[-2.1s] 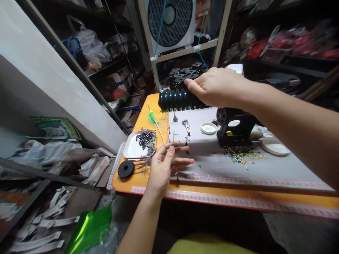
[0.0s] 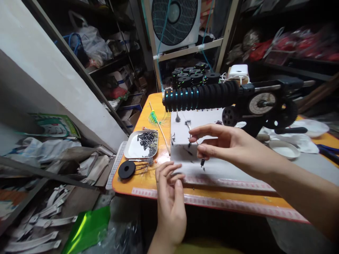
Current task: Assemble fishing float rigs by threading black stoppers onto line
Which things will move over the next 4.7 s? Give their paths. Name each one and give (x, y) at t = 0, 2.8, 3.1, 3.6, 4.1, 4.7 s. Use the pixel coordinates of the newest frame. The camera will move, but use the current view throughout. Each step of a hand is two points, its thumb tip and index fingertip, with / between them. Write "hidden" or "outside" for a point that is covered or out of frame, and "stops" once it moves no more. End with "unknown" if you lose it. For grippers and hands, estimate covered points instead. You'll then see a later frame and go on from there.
fishing line rig with black sinker and stoppers: (202, 162) (184, 155) (184, 155) (185, 154) (184, 156) (187, 157)
left hand: (175, 179)/(176, 168) (148, 148)/(150, 152) (152, 149)/(149, 152) (143, 143)/(150, 140) (178, 197)/(178, 198) (177, 199)/(179, 201)
right hand: (195, 147)/(189, 137) (184, 196)/(176, 199) (185, 194)/(177, 199) (187, 195)/(181, 199) (193, 199)/(194, 210) (194, 202)/(196, 214)

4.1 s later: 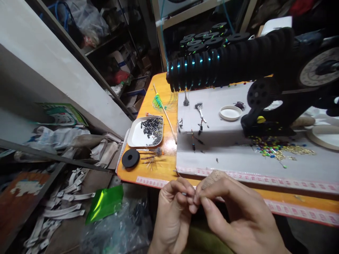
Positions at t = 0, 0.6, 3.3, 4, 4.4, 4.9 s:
fishing line rig with black sinker and stoppers: (193, 147) (197, 147) (192, 142) (206, 142) (199, 144) (195, 144)
small metal swivel: (190, 197) (190, 199) hidden (234, 201) (232, 203) (233, 213)
left hand: (185, 194)/(185, 194) (184, 197)/(187, 198) (231, 206)/(222, 194) (233, 210)/(213, 184) (229, 210)/(209, 184) (227, 216)/(215, 195)
right hand: (203, 196)/(205, 211) (204, 200)/(208, 215) (274, 185)/(259, 179) (243, 205)/(243, 204) (239, 207)/(239, 206) (253, 220)/(240, 210)

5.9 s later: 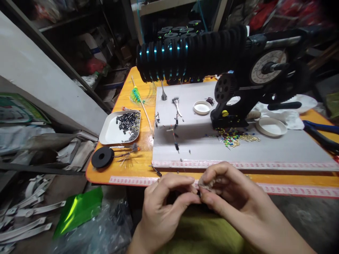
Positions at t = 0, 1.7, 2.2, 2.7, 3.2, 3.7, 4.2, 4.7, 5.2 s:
fishing line rig with black sinker and stoppers: (176, 147) (189, 146) (175, 151) (168, 146) (178, 148) (174, 139) (171, 136) (169, 136) (172, 134)
left hand: (193, 194)/(197, 187) (206, 173)/(229, 162) (196, 170)/(202, 174) (188, 166)/(190, 168) (200, 167)/(207, 171) (187, 160)/(189, 167) (184, 160)/(187, 163) (184, 160)/(186, 167) (178, 151)/(176, 157)
right hand: (203, 190)/(203, 187) (230, 181)/(230, 180) (219, 171)/(237, 162) (220, 173)/(211, 173) (214, 181)/(197, 173) (199, 162)/(193, 159) (196, 162)/(191, 164) (194, 160)/(189, 162) (189, 158)/(178, 156)

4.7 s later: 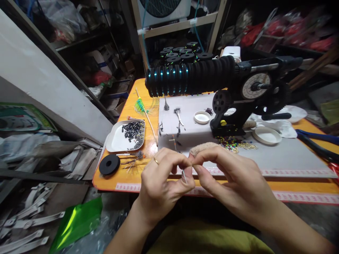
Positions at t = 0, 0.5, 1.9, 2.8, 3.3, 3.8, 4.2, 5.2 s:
fishing line rig with black sinker and stoppers: (175, 145) (178, 143) (182, 153) (176, 154) (175, 155) (173, 152) (173, 151) (175, 149)
left hand: (189, 167)/(191, 173) (184, 158)/(182, 164) (185, 170)/(190, 176) (185, 170)/(192, 176) (187, 173)/(188, 173) unknown
right hand: (197, 167)/(194, 168) (193, 165)/(184, 162) (199, 173)/(197, 178) (199, 170)/(202, 178) (208, 173)/(194, 173) (197, 173)/(193, 175) (189, 167)/(185, 168) (182, 171)/(180, 171)

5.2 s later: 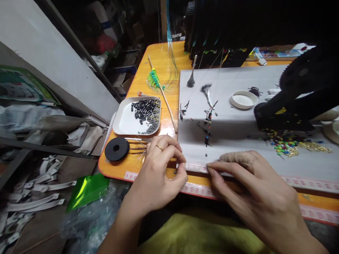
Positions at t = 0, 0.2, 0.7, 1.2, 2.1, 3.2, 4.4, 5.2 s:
fishing line rig with black sinker and stoppers: (207, 140) (209, 139) (211, 140) (213, 141) (211, 139) (212, 147) (223, 149) (227, 151)
left hand: (179, 163)/(184, 167) (179, 161)/(184, 165) (179, 162)/(185, 167) (179, 163)/(183, 166) (180, 163)/(185, 167) (265, 169)/(284, 183) (284, 172)/(314, 195) (263, 190)/(288, 207)
right hand: (213, 170)/(211, 169) (217, 172)/(214, 170) (218, 173)/(213, 170) (217, 174)/(212, 170) (219, 174)/(214, 170) (294, 238)/(278, 252) (307, 244)/(295, 251) outside/(299, 242)

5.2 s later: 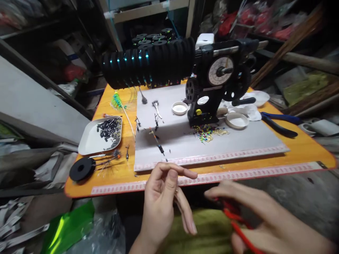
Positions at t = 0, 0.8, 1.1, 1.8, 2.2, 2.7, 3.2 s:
red-handled scissors: (237, 224) (193, 216) hidden hidden hidden hidden hidden
fishing line rig with black sinker and stoppers: (161, 149) (158, 151) (155, 151) (159, 153) (160, 150) (153, 140) (132, 142)
left hand: (172, 168)/(182, 174) (161, 170)/(172, 175) (147, 167)/(159, 152) (158, 190)/(178, 199) (156, 190)/(177, 202) (133, 133)/(136, 124) (175, 175)/(185, 155)
right hand: (229, 224)/(211, 198) (206, 227)/(189, 210) unknown

